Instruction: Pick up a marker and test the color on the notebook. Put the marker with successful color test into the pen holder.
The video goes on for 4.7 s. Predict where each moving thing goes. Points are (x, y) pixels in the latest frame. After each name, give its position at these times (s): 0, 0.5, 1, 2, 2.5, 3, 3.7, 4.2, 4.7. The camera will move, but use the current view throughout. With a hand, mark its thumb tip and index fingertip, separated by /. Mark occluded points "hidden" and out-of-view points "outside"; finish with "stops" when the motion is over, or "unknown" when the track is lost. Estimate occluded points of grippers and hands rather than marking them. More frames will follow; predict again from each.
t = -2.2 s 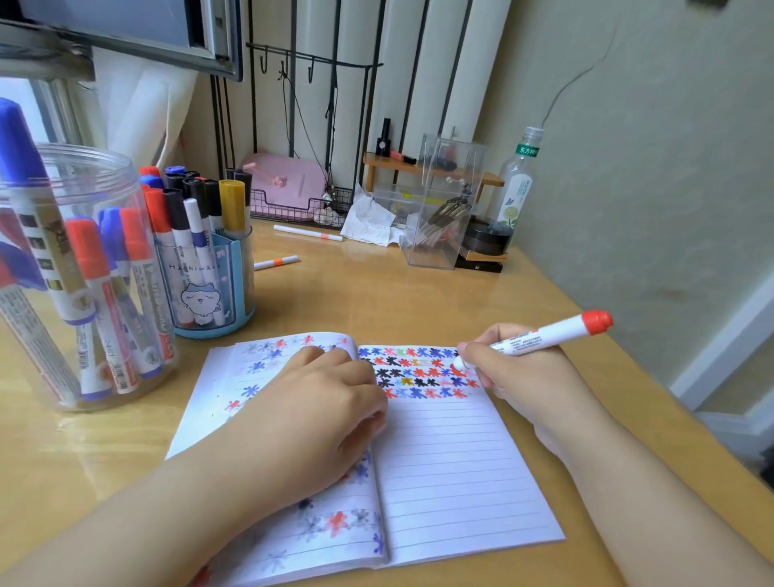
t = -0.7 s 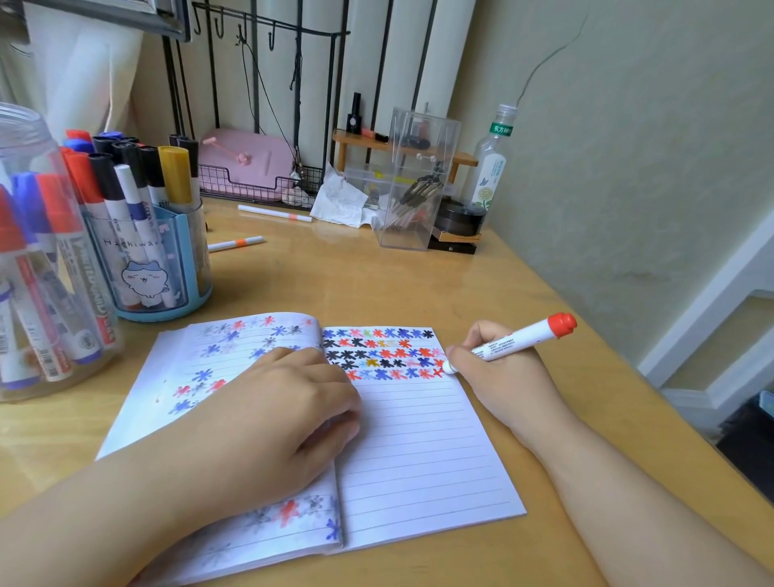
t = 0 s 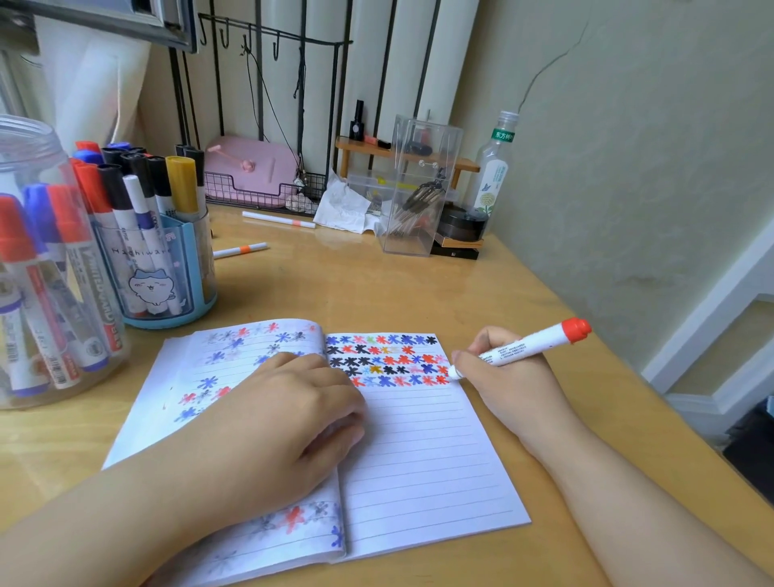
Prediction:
white marker with red cap: (525, 347) (457, 359) (417, 338) (445, 339) (319, 143) (46, 162) (62, 290) stops
slim white marker with orange band: (241, 251) (241, 251) (241, 251) (241, 251) (241, 251) (241, 251) (241, 251) (241, 251) (251, 239)
left hand: (366, 426)/(361, 431) (400, 378)/(413, 341) (350, 358)/(353, 359) (336, 355)/(344, 351) (194, 289)/(194, 281) outside (219, 298)/(227, 288) (246, 320)/(239, 331) (243, 323)/(243, 330)
right hand: (454, 355)/(478, 366) (378, 368)/(372, 362) (512, 298)/(430, 303) (481, 323)/(438, 311) (315, 87)/(322, 79) outside (278, 252)/(277, 255) (256, 241)/(236, 239) (271, 245)/(272, 246)

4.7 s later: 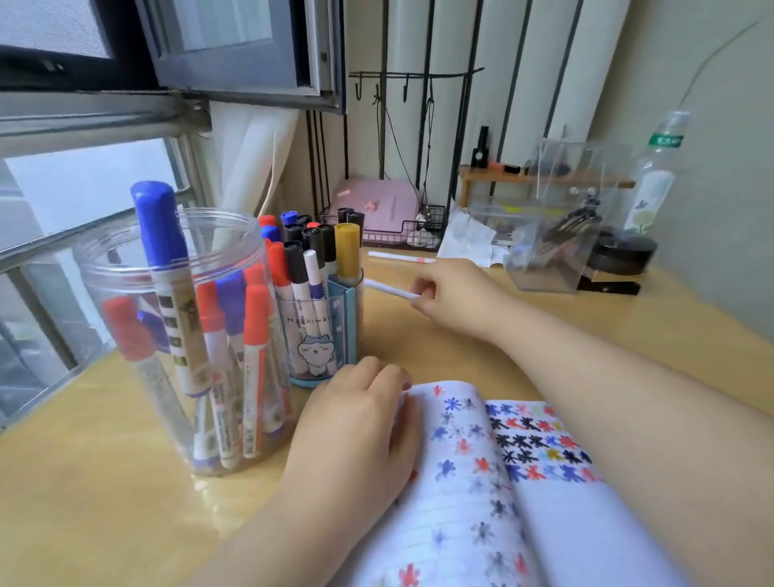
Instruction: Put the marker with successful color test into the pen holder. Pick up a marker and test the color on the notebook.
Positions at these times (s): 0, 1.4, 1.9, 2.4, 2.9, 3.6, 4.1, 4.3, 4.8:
slim white marker with orange band: (394, 290) (591, 515) (619, 510) (771, 489) outside outside outside (765, 453) outside
left hand: (413, 401)/(407, 404) (613, 534)/(568, 549) (627, 524)/(574, 552) (599, 541)/(525, 545) (607, 563)/(542, 549) (612, 574)/(552, 547) (614, 576)/(556, 551) (612, 573)/(560, 553) (601, 508)/(556, 526)
right hand: (412, 295)/(412, 295) (608, 534)/(583, 528) (651, 519)/(607, 516) (717, 436)/(686, 419) (687, 437)/(724, 474) (699, 451)/(757, 483) (694, 452)/(752, 483) (687, 448)/(744, 485) (721, 454)/(720, 465)

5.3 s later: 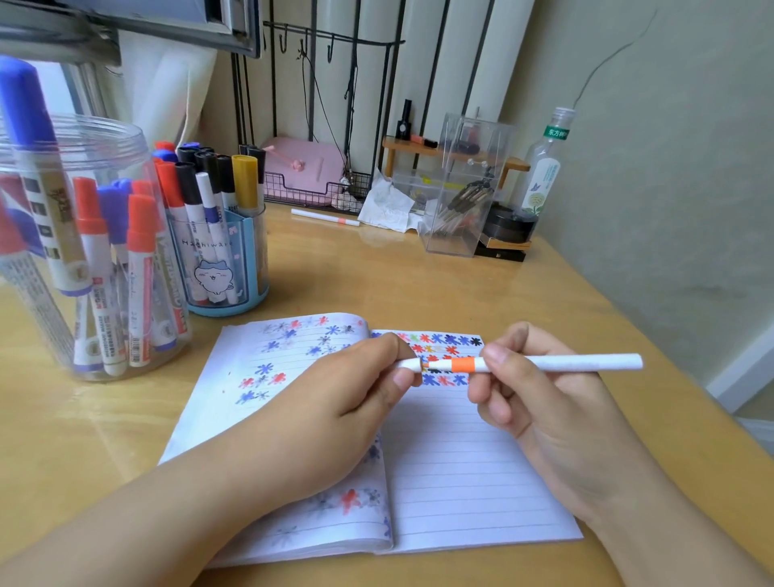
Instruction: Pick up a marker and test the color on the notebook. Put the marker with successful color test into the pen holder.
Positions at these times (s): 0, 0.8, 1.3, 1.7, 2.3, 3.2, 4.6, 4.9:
slim white marker with orange band: (535, 363) (499, 378) (372, 318) (233, 177) (183, 214) (117, 262) stops
slim white marker with pink band: (325, 217) (325, 217) (325, 217) (325, 217) (325, 217) (325, 217) (402, 254) (433, 287)
left hand: (417, 370)/(398, 392) (428, 382)/(407, 404) (300, 319)/(288, 342) outside/(22, 244) (10, 302)/(1, 327) (336, 298)/(334, 294) (323, 267)/(325, 265) (381, 281)/(385, 273)
right hand: (482, 351)/(497, 374) (464, 373)/(478, 391) (341, 395)/(325, 365) (156, 147)/(168, 165) (102, 62)/(95, 83) (385, 281)/(378, 277) (412, 227)/(410, 218) (422, 278)/(399, 264)

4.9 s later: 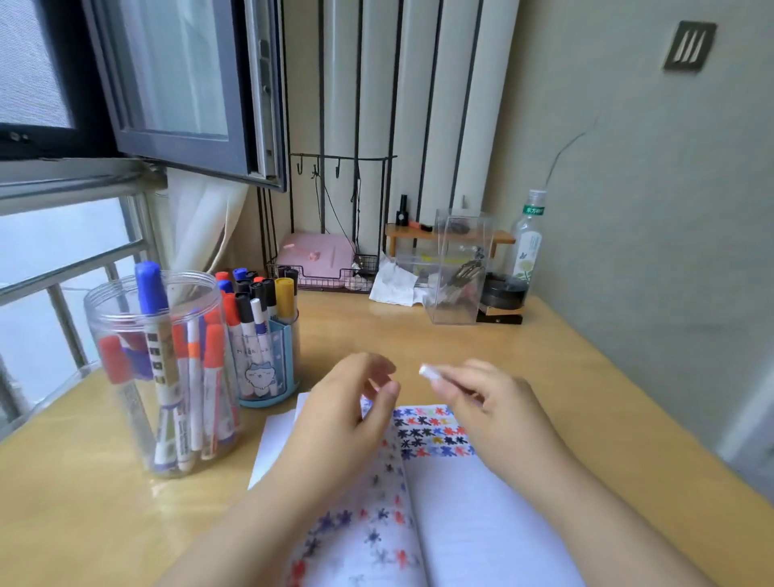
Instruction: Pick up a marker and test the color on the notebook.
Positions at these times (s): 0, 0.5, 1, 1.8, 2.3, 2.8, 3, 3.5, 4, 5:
slim white marker with pink band: (440, 378) (417, 445) (419, 453) (506, 354) (464, 423) (461, 428) (466, 428) (466, 428) (470, 425) (489, 411)
left hand: (399, 380)/(401, 372) (421, 450)/(409, 456) (412, 452)/(403, 467) (408, 457)/(393, 456) (391, 426)/(379, 433) (385, 422)/(375, 435) (387, 420)/(379, 432) (382, 421)/(377, 438) (383, 424)/(376, 440) (405, 430)/(406, 446)
right hand: (430, 373)/(411, 363) (428, 448)/(411, 446) (412, 453)/(409, 457) (490, 397)/(472, 384) (418, 436)/(431, 450) (414, 444)/(430, 457) (418, 445)/(432, 456) (415, 445)/(433, 459) (423, 445)/(437, 456) (445, 411)/(454, 421)

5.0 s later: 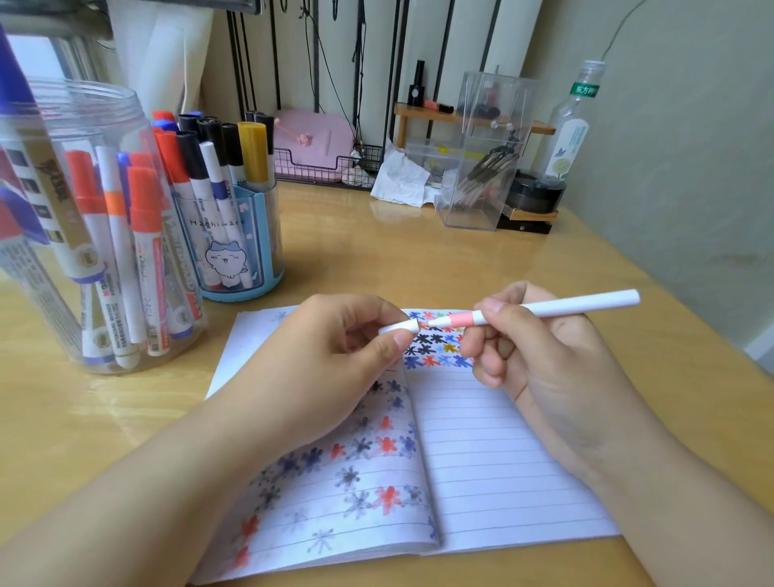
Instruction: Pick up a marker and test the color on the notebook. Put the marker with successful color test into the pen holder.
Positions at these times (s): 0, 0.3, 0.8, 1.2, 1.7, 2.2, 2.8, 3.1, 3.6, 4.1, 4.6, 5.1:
slim white marker with pink band: (537, 309) (509, 318) (450, 308) (351, 212) (185, 87) (341, 142) (492, 195) stops
clear plastic jar of markers: (97, 230) (97, 230) (97, 230) (97, 230) (97, 230) (105, 229) (406, 193) (419, 199) (453, 201) (470, 212) (472, 206) (472, 206)
blue cartoon pen holder with markers: (232, 242) (232, 242) (232, 242) (232, 242) (232, 242) (232, 242) (232, 242) (224, 235) (318, 218) (372, 217) stops
left hand: (418, 327)/(418, 347) (427, 335)/(427, 358) (391, 301)/(395, 314) (200, 255)/(206, 254) outside (2, 267)/outside (212, 265)/(184, 204) (257, 223)/(138, 160) (360, 216)/(309, 175) (407, 215)/(354, 182) (225, 234)/(218, 216) (144, 223)/(138, 207)
right hand: (476, 304)/(488, 318) (445, 315)/(464, 329) (442, 326)/(472, 354) (328, 228)/(337, 235) (67, 1)/(93, 46) (50, 151)/(93, 125) (419, 109)/(449, 96) (440, 139)/(459, 130) (483, 139)/(503, 126) (503, 163)/(506, 125) (293, 226)/(285, 218) (235, 208)/(224, 207)

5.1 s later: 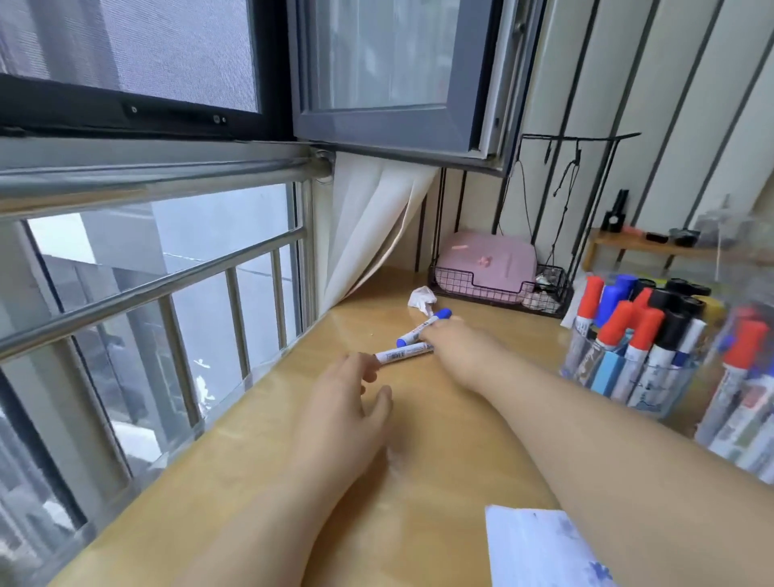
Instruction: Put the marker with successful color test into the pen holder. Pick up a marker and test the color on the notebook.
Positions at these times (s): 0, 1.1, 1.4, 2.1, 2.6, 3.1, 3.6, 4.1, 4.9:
white marker with black cap: (408, 352) outside outside outside outside outside outside outside outside
left hand: (388, 378)/(388, 363) outside outside outside outside outside outside outside outside
right hand: (438, 344)/(422, 337) outside outside unknown

